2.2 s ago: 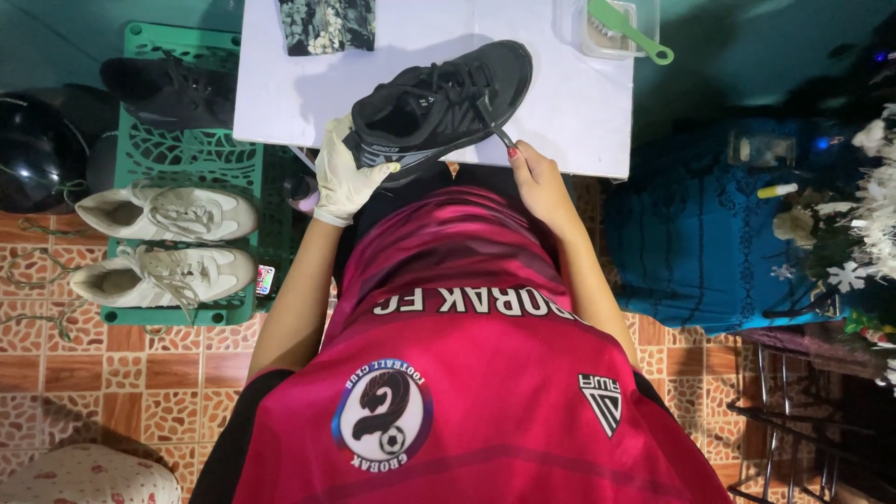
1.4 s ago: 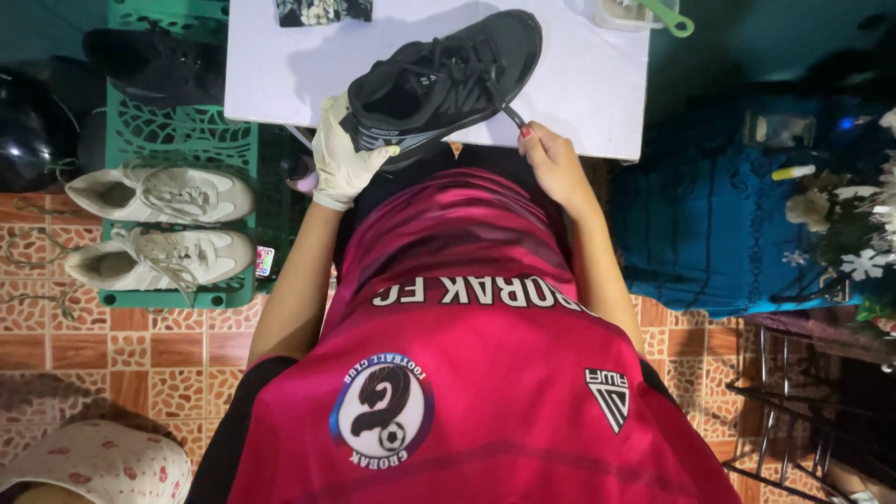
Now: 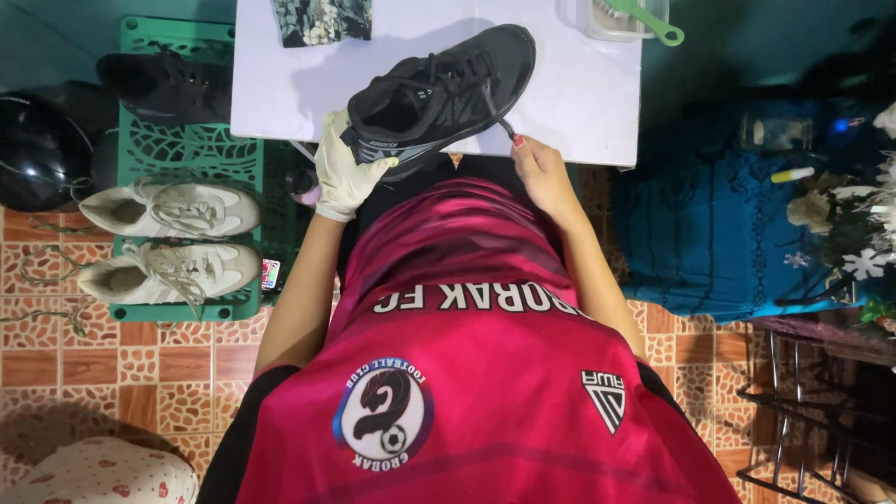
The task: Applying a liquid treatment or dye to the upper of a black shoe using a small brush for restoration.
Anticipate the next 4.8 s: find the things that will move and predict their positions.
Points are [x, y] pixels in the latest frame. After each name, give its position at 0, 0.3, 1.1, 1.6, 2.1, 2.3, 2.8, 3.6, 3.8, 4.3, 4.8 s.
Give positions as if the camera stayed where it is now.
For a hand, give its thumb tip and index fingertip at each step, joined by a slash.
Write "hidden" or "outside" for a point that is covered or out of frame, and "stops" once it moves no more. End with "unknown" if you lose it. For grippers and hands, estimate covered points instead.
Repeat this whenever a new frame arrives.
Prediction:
black toothbrush: [504, 123] [509, 117] [504, 125] [503, 126] [503, 125] [503, 125] [502, 125] [505, 125] [508, 120] [522, 116] [544, 111]
right hand: [519, 136]/[514, 168] [526, 131]/[519, 163] [519, 138]/[507, 165] [519, 138]/[507, 167] [520, 138]/[508, 167] [520, 138]/[508, 167] [519, 139]/[505, 168] [523, 136]/[513, 168] [527, 133]/[517, 164] [536, 131]/[531, 159] [541, 128]/[539, 135]

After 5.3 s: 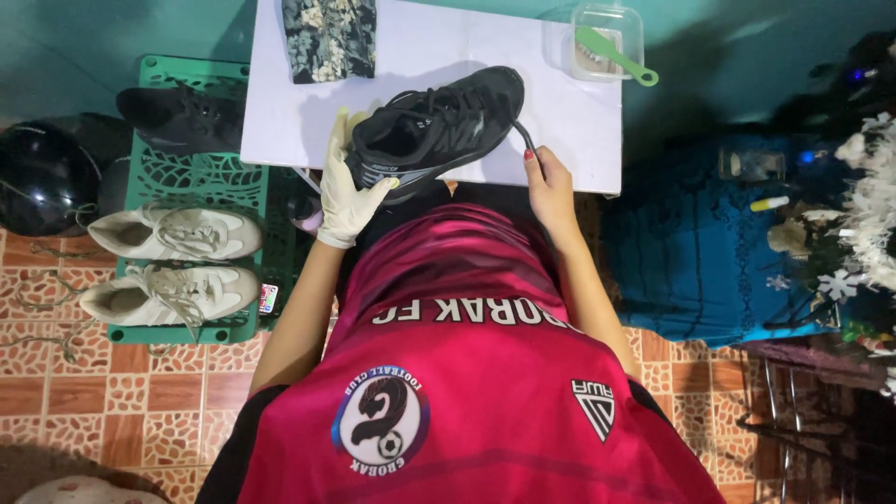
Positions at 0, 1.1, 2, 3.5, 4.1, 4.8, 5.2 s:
black toothbrush: [526, 137] [524, 146] [537, 121] [609, 70] [601, 58] [608, 62] [608, 62]
left hand: [394, 179]/[343, 110] [488, 141]/[443, 61] [501, 142]/[469, 77] [500, 147]/[473, 77] [498, 144]/[476, 78] [495, 149]/[474, 81] [497, 160]/[497, 98]
right hand: [530, 152]/[529, 171] [530, 159]/[516, 125] [546, 137]/[538, 127] [622, 92]/[620, 77] [613, 66]/[642, 35] [577, 319]/[601, 330] [586, 277]/[600, 294]

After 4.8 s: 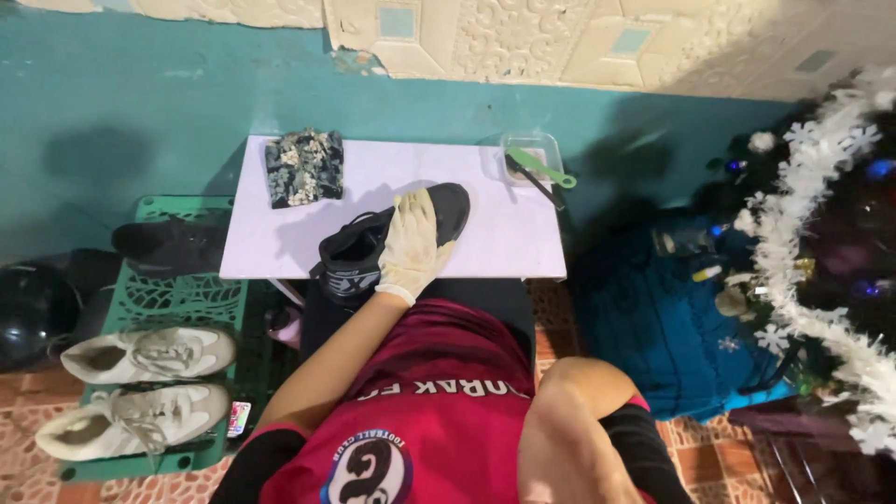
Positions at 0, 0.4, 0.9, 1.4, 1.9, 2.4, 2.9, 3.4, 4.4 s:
black sneaker: [392, 238] [391, 235] [391, 233] [388, 220] [375, 193] [375, 196] [374, 195] [373, 198] [389, 206]
green scrub brush: [539, 167] [539, 167] [529, 158] [533, 152] [543, 137] [546, 156] [561, 158] [584, 142] [475, 196]
left hand: [451, 244]/[423, 192] [448, 252]/[440, 203] [369, 298]/[372, 272] [361, 254]/[335, 221] [350, 226]/[315, 177] [352, 233]/[316, 177] [353, 231]/[315, 177] [353, 232]/[314, 176] [349, 212]/[340, 206]
right hand: [547, 393]/[570, 401] [523, 340]/[540, 356] [541, 165]/[534, 150] [541, 162]/[537, 143] [558, 147]/[542, 129] [576, 153]/[572, 138] [595, 153]/[588, 147] [598, 165]/[586, 159] [468, 222]/[478, 194]

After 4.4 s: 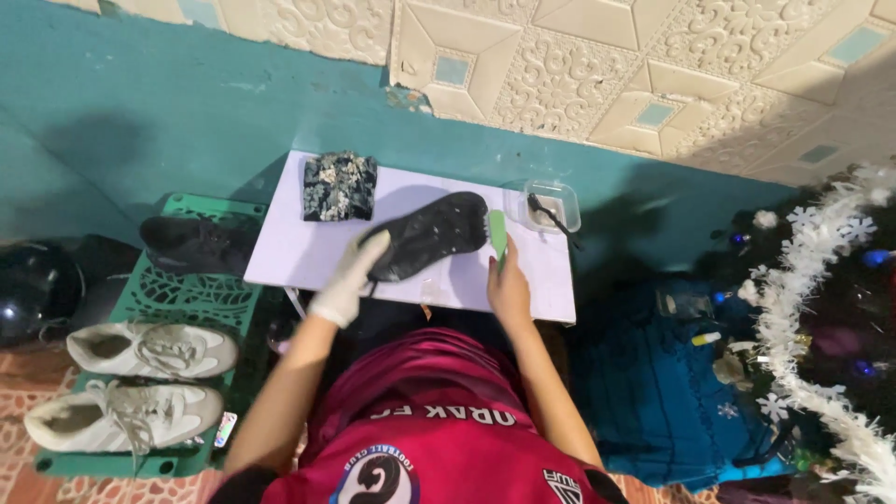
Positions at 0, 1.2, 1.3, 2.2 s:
black sneaker: [423, 237] [444, 269] stops
green scrub brush: [498, 241] [455, 288] [470, 277] [446, 291]
left hand: [388, 236]/[374, 230] [402, 288]/[388, 273] stops
right hand: [489, 263]/[502, 239] [465, 309]/[459, 292] [476, 301]/[469, 276] [458, 309]/[452, 278]

